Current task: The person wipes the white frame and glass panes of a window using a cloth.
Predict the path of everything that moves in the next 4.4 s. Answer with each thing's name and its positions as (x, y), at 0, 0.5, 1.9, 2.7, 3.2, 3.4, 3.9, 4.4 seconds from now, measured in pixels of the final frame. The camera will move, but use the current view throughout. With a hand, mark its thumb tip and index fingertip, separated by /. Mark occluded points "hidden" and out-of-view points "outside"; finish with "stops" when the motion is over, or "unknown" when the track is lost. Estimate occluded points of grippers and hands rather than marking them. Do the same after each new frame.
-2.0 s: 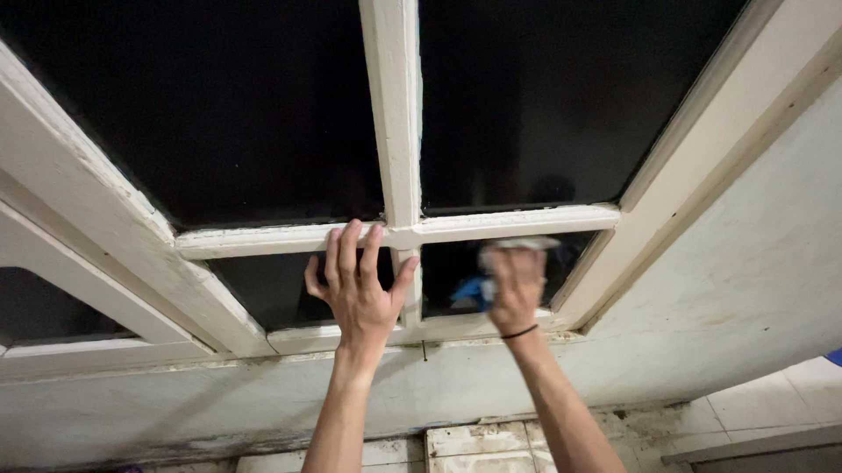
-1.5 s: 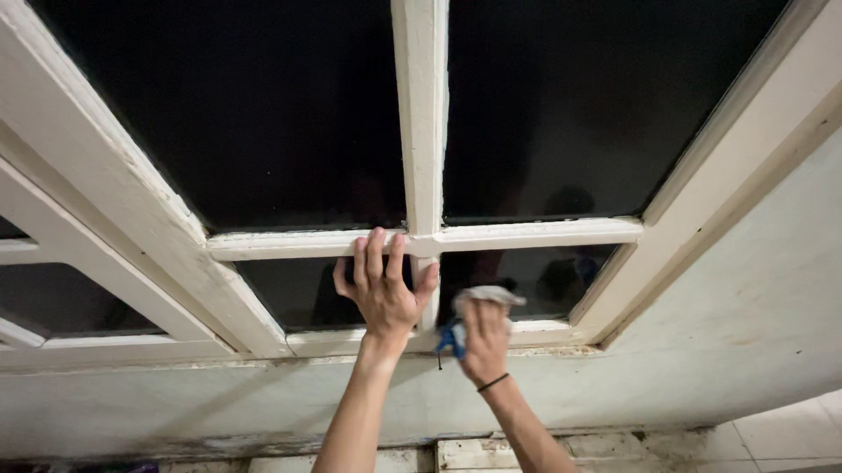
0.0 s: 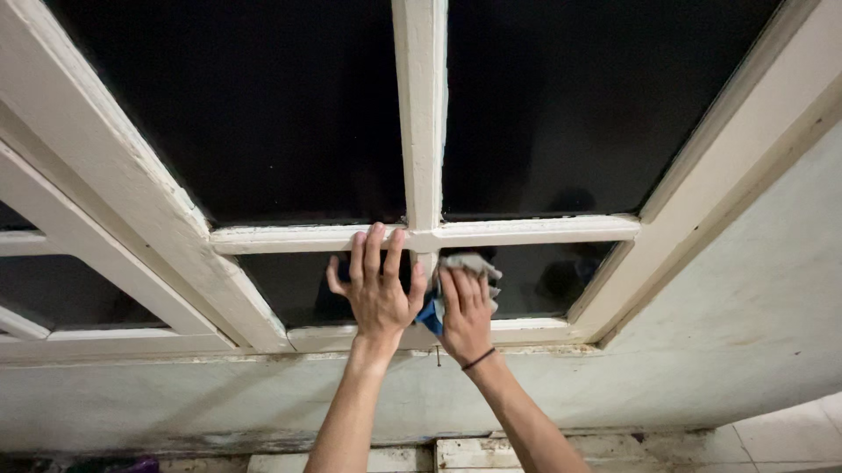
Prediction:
grey and blue cloth: (459, 282) (536, 279) (466, 335) (479, 339) (606, 294) (596, 306) (603, 270) (570, 310)
left hand: (421, 264)/(399, 231) (407, 262)/(395, 230) (397, 265)/(393, 232) (419, 273)/(394, 231) (430, 338)/(414, 309) (436, 365)/(437, 343) (482, 390)/(485, 375) (498, 384)/(501, 371)
right hand: (441, 299)/(443, 269) (502, 288)/(537, 266) (461, 351)/(455, 328) (490, 353)/(497, 331) (608, 285)/(628, 287) (598, 304)/(619, 299) (606, 271)/(623, 257) (560, 312)/(556, 303)

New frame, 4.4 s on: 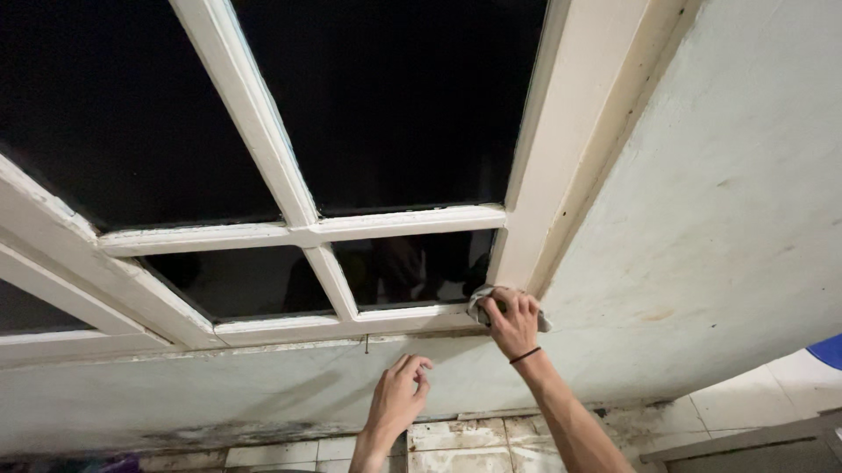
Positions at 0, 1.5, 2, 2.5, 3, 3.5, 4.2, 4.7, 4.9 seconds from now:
grey and blue cloth: (497, 306) (334, 328) (301, 300) (188, 281) (317, 314) (347, 335) outside outside outside
left hand: (424, 379)/(427, 366) (351, 339)/(307, 308) (334, 316)/(304, 290) (215, 285)/(183, 271) (350, 318)/(322, 300) (364, 344)/(355, 330) outside/(327, 459) outside outside
right hand: (489, 308)/(483, 299) (345, 341)/(338, 309) (319, 325)/(321, 293) (347, 339)/(341, 327) (366, 352)/(359, 331) (361, 361)/(366, 321) outside/(361, 442) outside outside

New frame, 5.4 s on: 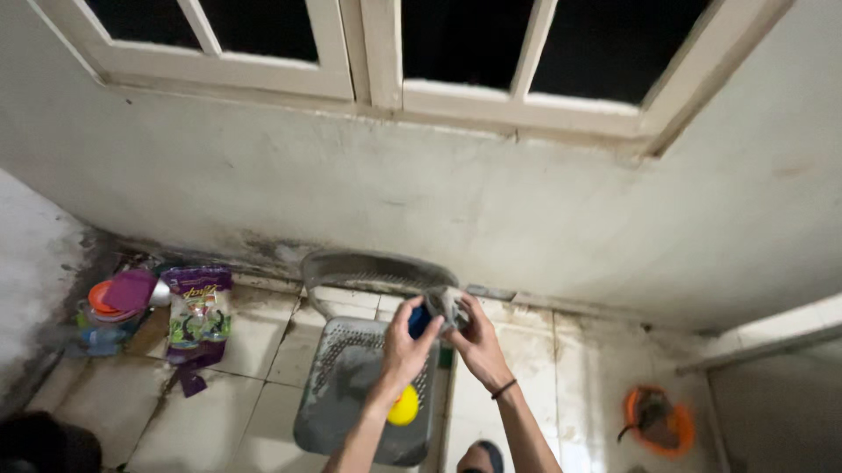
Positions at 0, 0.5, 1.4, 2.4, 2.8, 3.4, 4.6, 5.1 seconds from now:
grey and blue cloth: (435, 314) (358, 294) (290, 259) (272, 177) (317, 104) (251, 23) (329, 56) (248, 29)
left hand: (440, 320)/(424, 301) (351, 308)/(336, 278) (285, 271)/(279, 246) (263, 185)/(266, 167) (238, 106)/(237, 96) outside outside outside
right hand: (448, 333)/(457, 295) (370, 312)/(380, 281) (293, 271)/(305, 256) (280, 182)/(286, 174) (318, 106)/(332, 103) (250, 31)/(245, 20) (329, 61)/(328, 55) (258, 43)/(247, 25)

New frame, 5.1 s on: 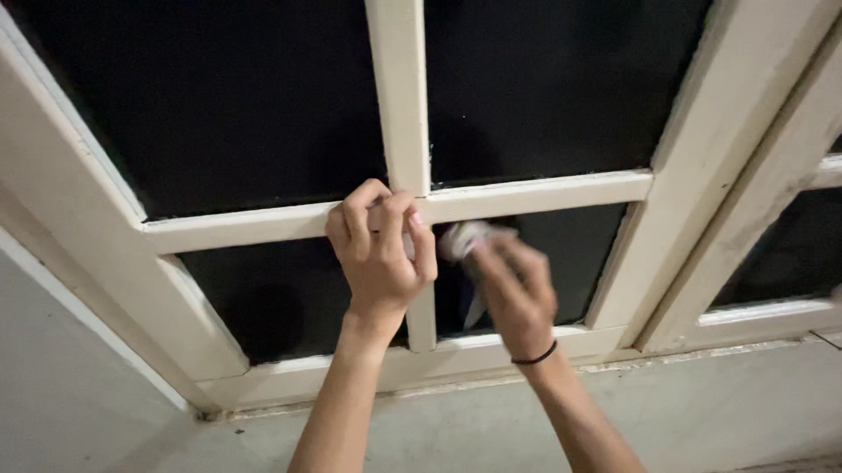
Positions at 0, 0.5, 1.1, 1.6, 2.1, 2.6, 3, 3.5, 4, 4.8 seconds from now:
grey and blue cloth: (467, 252) (477, 346) (460, 336) (580, 336) (454, 363) (596, 305) (638, 217) (594, 306) (527, 203) (577, 230)
left hand: (414, 216)/(411, 203) (421, 223)/(414, 215) (418, 221)/(410, 213) (423, 221)/(418, 216) (437, 236)/(427, 229) (450, 324)/(453, 314) (438, 325)/(443, 312) (435, 326)/(443, 317) (436, 328)/(439, 319) (427, 329)/(436, 316)
right hand: (481, 266)/(479, 249) (497, 354)/(487, 338) (458, 353)/(471, 329) (581, 340)/(586, 334) (449, 381)/(452, 365) (593, 300)/(615, 291) (639, 218)/(666, 200) (595, 306)/(609, 294) (525, 218)/(533, 184) (583, 239)/(622, 191)

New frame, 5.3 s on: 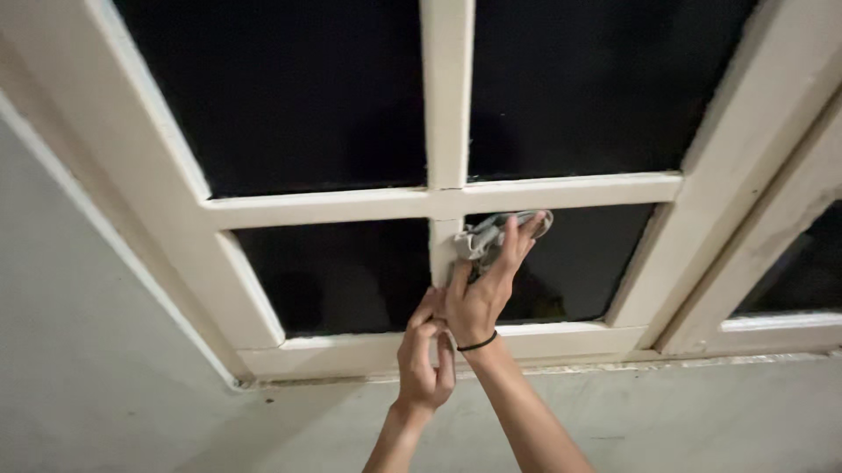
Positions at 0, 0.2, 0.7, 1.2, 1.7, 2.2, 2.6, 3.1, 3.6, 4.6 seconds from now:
grey and blue cloth: (491, 238) (458, 265) (430, 248) (369, 272) (393, 269) (467, 296) (446, 310) (444, 314) (442, 309) (436, 314)
left hand: (444, 336)/(445, 322) (400, 347)/(403, 344) (265, 320)/(259, 307) (284, 301)/(277, 277) (280, 307)/(278, 277) stops
right hand: (474, 254)/(513, 222) (448, 284)/(469, 254) (390, 269)/(434, 229) (377, 298)/(360, 291) (363, 307)/(378, 273) (454, 313)/(464, 299) (439, 307)/(456, 302) (443, 286)/(456, 291) (441, 285)/(453, 289) (434, 291)/(446, 286)

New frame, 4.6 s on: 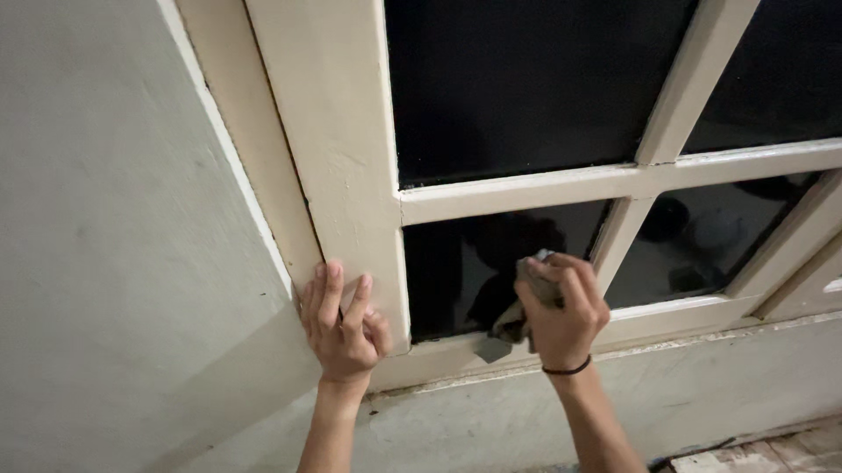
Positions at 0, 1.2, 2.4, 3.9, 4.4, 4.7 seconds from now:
grey and blue cloth: (529, 297) (550, 299) (484, 331) stops
right hand: (522, 272)/(539, 267) (551, 258)/(567, 255) (474, 303)/(481, 292) (477, 320)/(479, 306) (473, 310)/(479, 300) (483, 301)/(488, 292)

